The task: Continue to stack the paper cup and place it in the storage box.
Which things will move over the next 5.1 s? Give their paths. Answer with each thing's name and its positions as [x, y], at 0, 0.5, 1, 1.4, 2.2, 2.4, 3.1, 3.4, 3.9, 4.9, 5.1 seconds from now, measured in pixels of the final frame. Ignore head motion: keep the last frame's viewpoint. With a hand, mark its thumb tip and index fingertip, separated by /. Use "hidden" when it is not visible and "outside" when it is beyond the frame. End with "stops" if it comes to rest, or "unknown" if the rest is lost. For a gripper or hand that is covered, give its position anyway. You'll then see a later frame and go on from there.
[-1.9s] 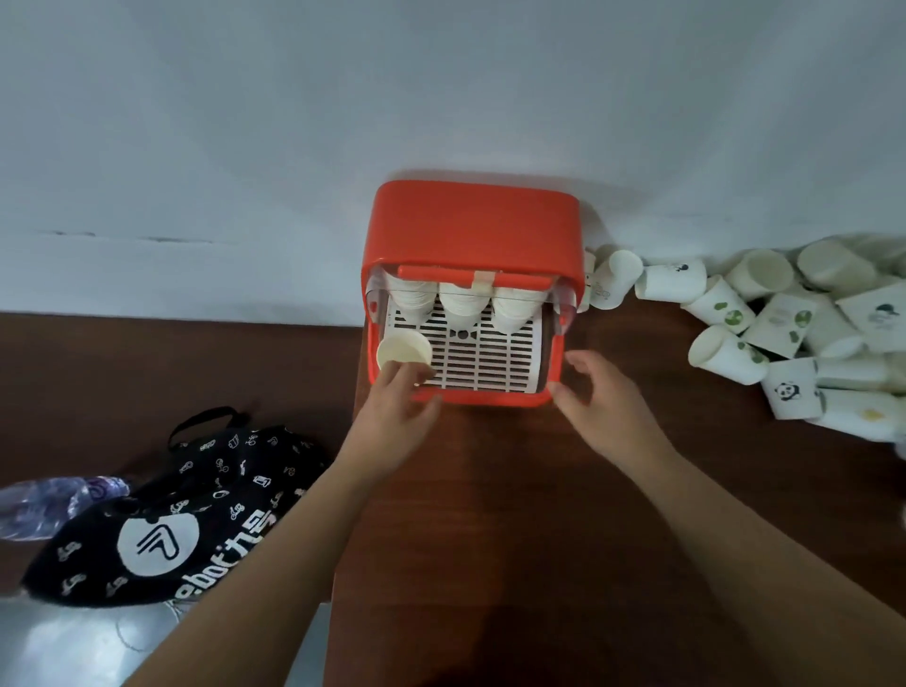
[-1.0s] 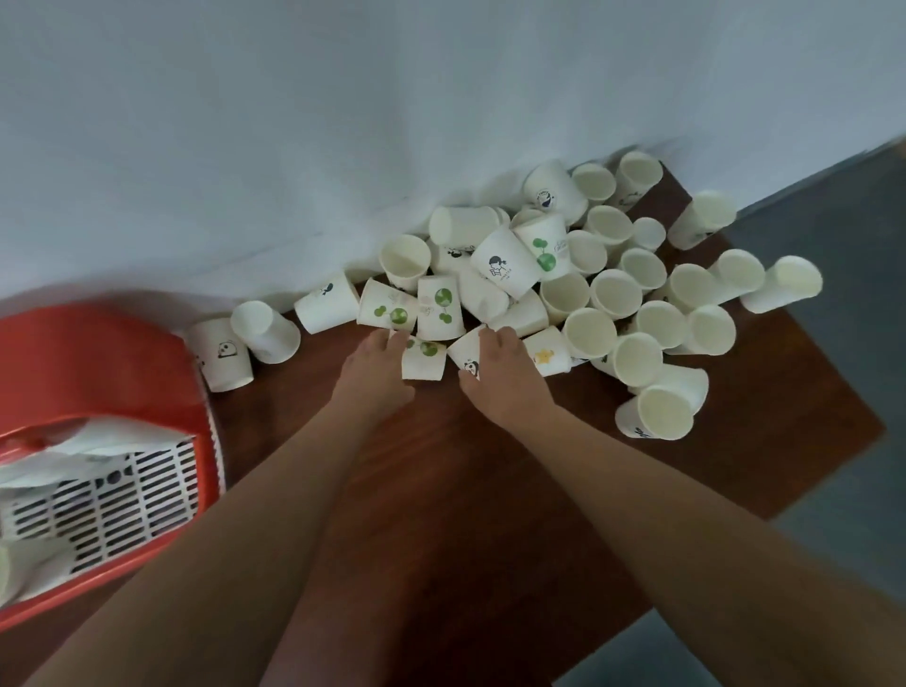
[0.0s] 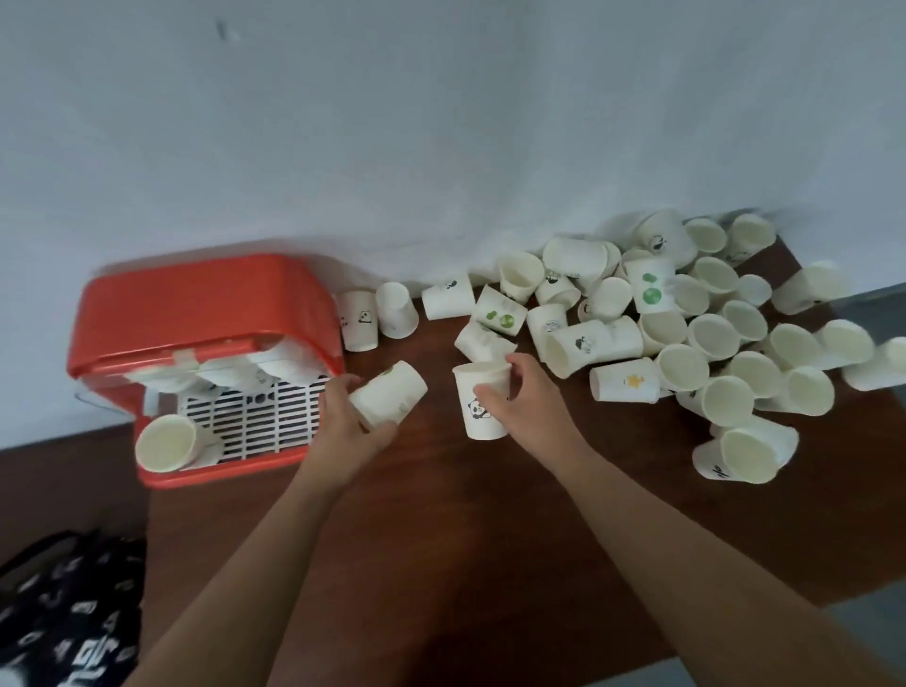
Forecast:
white paper cup with green print: [388, 395] [113, 452] [145, 450] [124, 451] hidden hidden hidden hidden hidden hidden hidden
white paper cup with panda print: [484, 399] [333, 423] [252, 434] [135, 429] [166, 442] [167, 441] [167, 441] [167, 441] [167, 441] hidden hidden
white paper cup with dark drawing: [578, 347] [578, 347] [578, 347] [578, 347] [578, 347] [578, 347] [518, 408] [508, 402] [415, 408] [120, 479] [66, 462]
white paper cup with green print: [484, 344] [484, 344] [484, 344] [484, 344] [484, 344] [484, 344] [484, 344] [484, 344] [478, 345] [300, 403] [254, 418]
left hand: [395, 429]/[360, 382] [141, 455]/[85, 420] [176, 469]/[135, 425] [90, 457]/[94, 435] [148, 462]/[134, 422] [139, 476]/[128, 445] [506, 404]/[486, 378] [515, 397]/[507, 383] [410, 402]/[407, 407] [88, 449]/[134, 427] [61, 454]/[65, 427]
right hand: [478, 389]/[506, 354] [315, 414]/[350, 367] [229, 432]/[257, 385] [116, 454]/[142, 388] [160, 465]/[175, 412] [197, 465]/[218, 415] [535, 397]/[542, 394] [531, 393]/[522, 392] [468, 351]/[483, 326] [268, 430]/[296, 381] [201, 443]/[240, 390]

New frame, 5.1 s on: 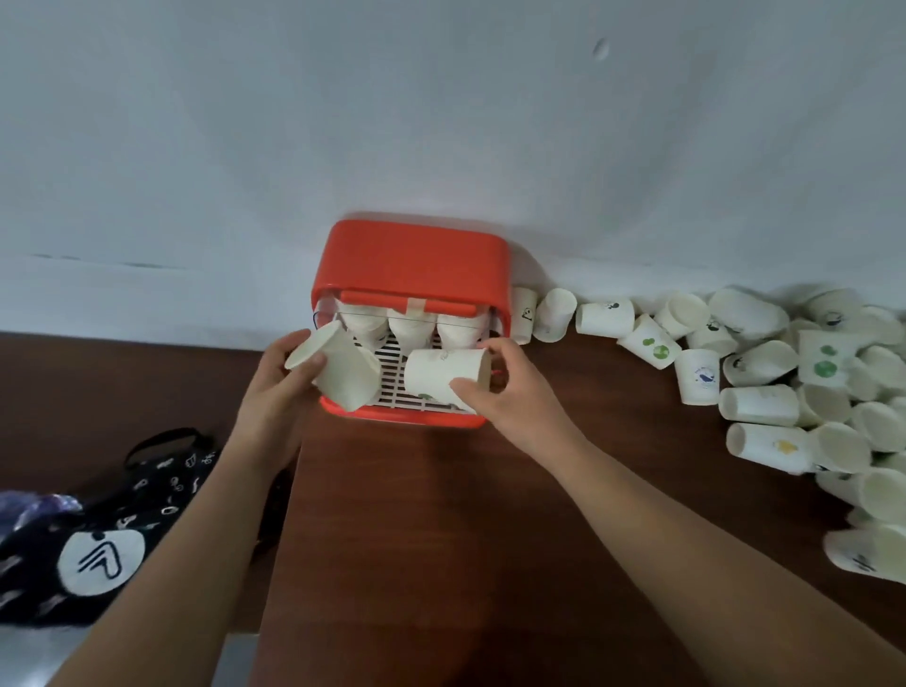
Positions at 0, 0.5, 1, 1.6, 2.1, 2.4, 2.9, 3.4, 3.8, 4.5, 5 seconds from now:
white paper cup with green print: [447, 375] [437, 380] [369, 363] [352, 372] [346, 374] [346, 374] [346, 374] [346, 374] [346, 374] [346, 374] hidden
plain white paper cup: [553, 314] [553, 314] [553, 314] [553, 314] [553, 314] [553, 314] [556, 313] [546, 333] [569, 311] [470, 390] [326, 355]
white paper cup with dark drawing: [606, 319] [606, 319] [606, 319] [606, 319] [606, 319] [606, 319] [606, 319] [600, 317] [651, 314] [528, 412] [436, 406]
left hand: [326, 358]/[319, 337] [362, 388]/[328, 339] [330, 381]/[322, 355] [328, 389]/[327, 354] [349, 416]/[349, 390] [524, 435]/[521, 410] [578, 332]/[555, 300] [572, 333]/[561, 299] [591, 318]/[555, 298] [473, 400]/[458, 343] [320, 359]/[288, 319]
right hand: [452, 382]/[472, 347] [428, 390]/[445, 349] [349, 381]/[376, 328] [345, 395]/[362, 340] [429, 411]/[445, 379] [606, 396]/[622, 375] [648, 332]/[658, 322] [624, 323]/[634, 336] [675, 316]/[674, 323] [540, 373]/[543, 383] [426, 371]/[446, 351]

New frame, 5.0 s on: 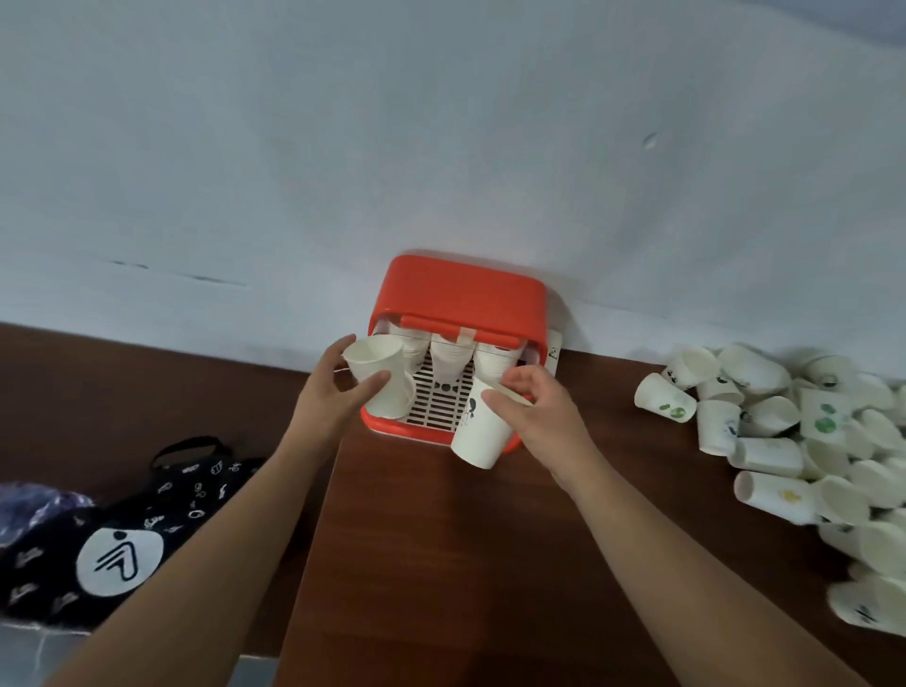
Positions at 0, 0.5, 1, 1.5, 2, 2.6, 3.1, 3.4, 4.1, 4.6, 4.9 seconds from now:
plain white paper cup: [379, 373] [396, 393] hidden hidden hidden hidden hidden hidden hidden hidden hidden
white paper cup with dark drawing: [487, 424] [462, 407] [407, 371] [394, 386] [391, 389] [391, 389] [391, 389] [391, 389] [391, 389] hidden hidden
white paper cup with green print: [665, 398] [665, 398] [665, 398] [665, 398] [665, 398] [665, 398] [676, 398] [665, 412] [578, 412] [387, 379] [391, 388]
white paper cup with blue logo: [718, 426] [718, 426] [718, 426] [718, 426] [718, 426] [718, 426] [711, 416] [689, 424] [626, 417] [523, 412] [503, 415]
left hand: [387, 373]/[358, 335] [392, 423]/[376, 368] [363, 375]/[367, 365] [375, 403]/[375, 366] [388, 445]/[381, 420] [638, 446]/[629, 419] [652, 414]/[663, 370] [647, 424]/[651, 387] [570, 424]/[544, 384] [397, 382]/[365, 342] [404, 401]/[384, 357]
right hand: [485, 390]/[500, 375] [455, 401]/[481, 366] [385, 392]/[413, 343] [390, 409]/[403, 363] [467, 430]/[481, 402] [726, 461]/[742, 447] [716, 426]/[731, 413] [699, 424]/[713, 399] [631, 414]/[652, 374] [516, 414]/[542, 368] [496, 418]/[522, 370]

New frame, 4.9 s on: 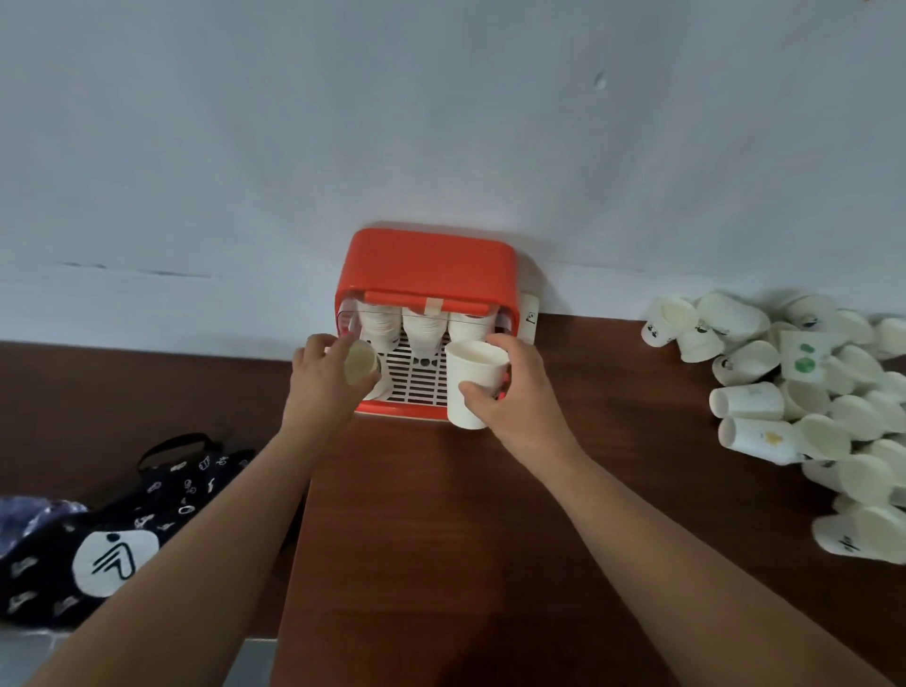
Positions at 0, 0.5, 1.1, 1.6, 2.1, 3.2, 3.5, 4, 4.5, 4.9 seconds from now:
white paper cup with blue logo: [474, 382] [418, 355] [369, 332] [369, 345] [364, 361] [369, 364] [369, 364] [369, 364] [369, 364] hidden
white paper cup with panda print: [528, 317] [528, 317] [528, 317] hidden hidden [537, 306] [537, 312] [589, 335] [487, 354] [344, 333]
white paper cup with black print: [668, 322] [668, 322] [668, 322] [668, 322] [668, 322] [670, 320] [665, 323] [640, 351] [535, 361] [456, 369]
left hand: [375, 377]/[351, 335] [356, 359]/[346, 338] [361, 346]/[351, 323] [351, 356]/[350, 337] [349, 372]/[346, 344] [554, 326]/[533, 307] [566, 335]/[539, 322] [592, 354]/[575, 304] [498, 343]/[465, 310] [355, 330]/[308, 290]
right hand: [464, 385]/[488, 334] [410, 365]/[432, 316] [374, 357]/[378, 306] [361, 368]/[381, 320] [361, 384]/[377, 337] [681, 340]/[690, 325] [677, 343]/[676, 337] [655, 361]/[659, 357] [547, 371]/[560, 369] [458, 377]/[468, 350]

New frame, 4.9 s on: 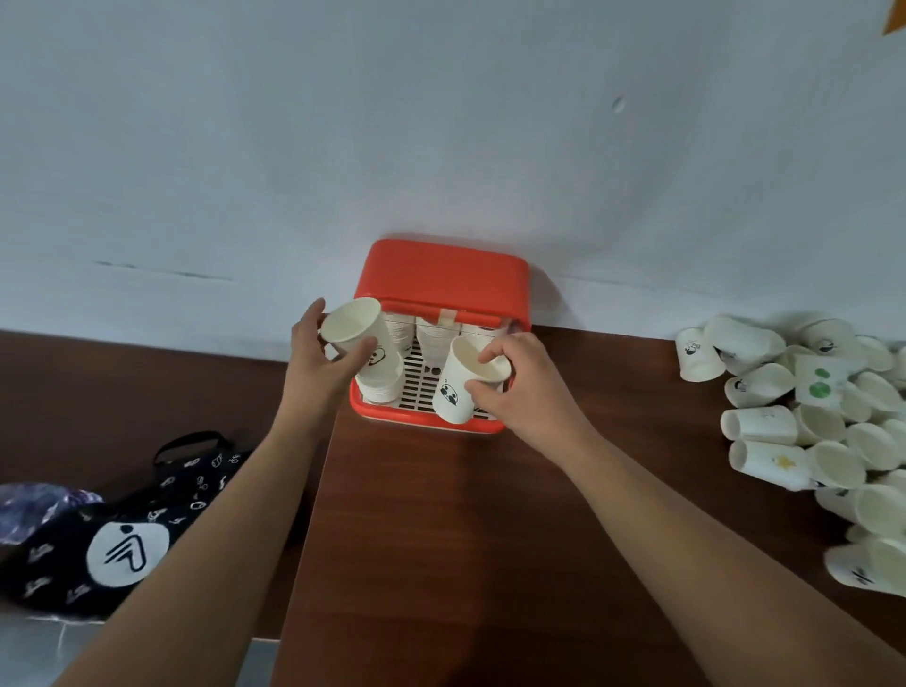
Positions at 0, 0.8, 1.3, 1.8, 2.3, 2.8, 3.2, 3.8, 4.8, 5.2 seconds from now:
white paper cup with panda print: [360, 340] [371, 372] hidden hidden hidden hidden hidden hidden hidden hidden
white paper cup with black print: [467, 380] [403, 341] [376, 368] [384, 371] [384, 371] hidden hidden hidden hidden hidden
white paper cup with black print: [864, 567] [864, 567] [864, 567] [864, 567] [864, 567] [864, 567] [847, 558] [809, 535] [355, 365] [373, 362]
white paper cup with dark drawing: outside outside outside outside outside outside outside outside [527, 384] [443, 339]
left hand: [370, 338]/[327, 298] [359, 356]/[354, 336] [370, 377]/[364, 341] [392, 388]/[387, 359] [745, 450]/[726, 424] outside [870, 597]/[858, 571] [857, 559]/[829, 501] [387, 377]/[335, 338] [392, 379]/[362, 336]
right hand: [469, 388]/[479, 362] [399, 359]/[420, 320] [381, 386]/[388, 335] [477, 396]/[491, 358] [879, 506]/[890, 483] outside outside outside [516, 388]/[529, 350] [441, 342]/[463, 311]

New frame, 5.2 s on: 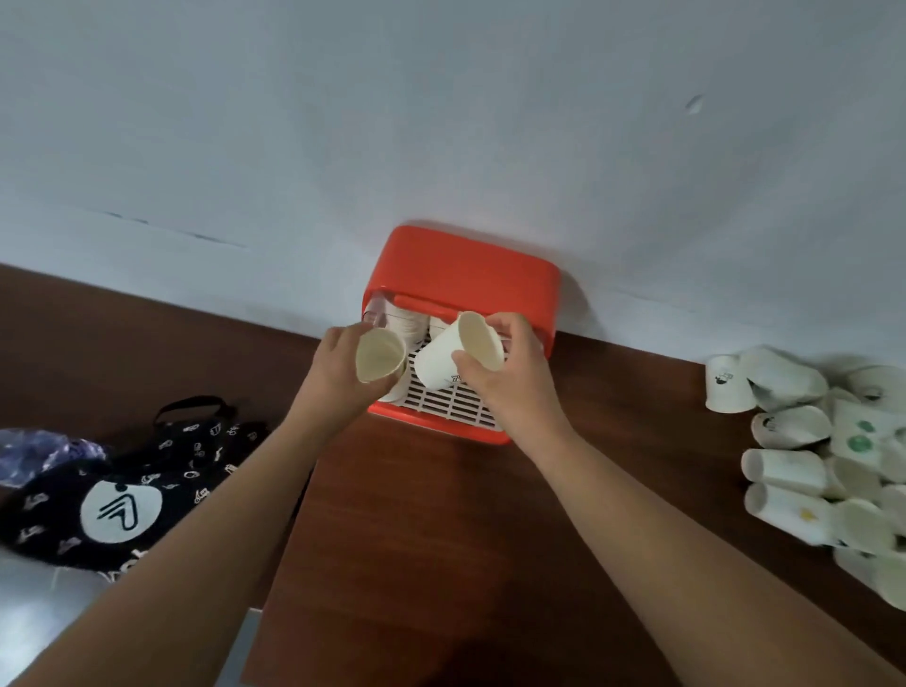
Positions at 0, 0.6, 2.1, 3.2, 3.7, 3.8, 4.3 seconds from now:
white paper cup with dark drawing: [457, 351] [383, 359] stops
white paper cup with yellow print: [791, 513] [791, 513] [791, 513] [680, 470] [636, 436] [602, 437] [458, 402]
white paper cup with faint print: [786, 470] [786, 470] [786, 470] [757, 458] [721, 469] [696, 473] [546, 450]
left hand: [398, 381]/[372, 330] [367, 384]/[372, 348] [753, 472]/[737, 445] [697, 496]/[664, 459] [654, 458]/[612, 399] [620, 459]/[577, 403] [485, 426]/[438, 380]
right hand: [455, 354]/[483, 321] [374, 381]/[389, 324] [843, 501]/[850, 477] [767, 483]/[768, 455] [752, 438]/[704, 455] [722, 444]/[680, 455] [548, 453]/[546, 442]

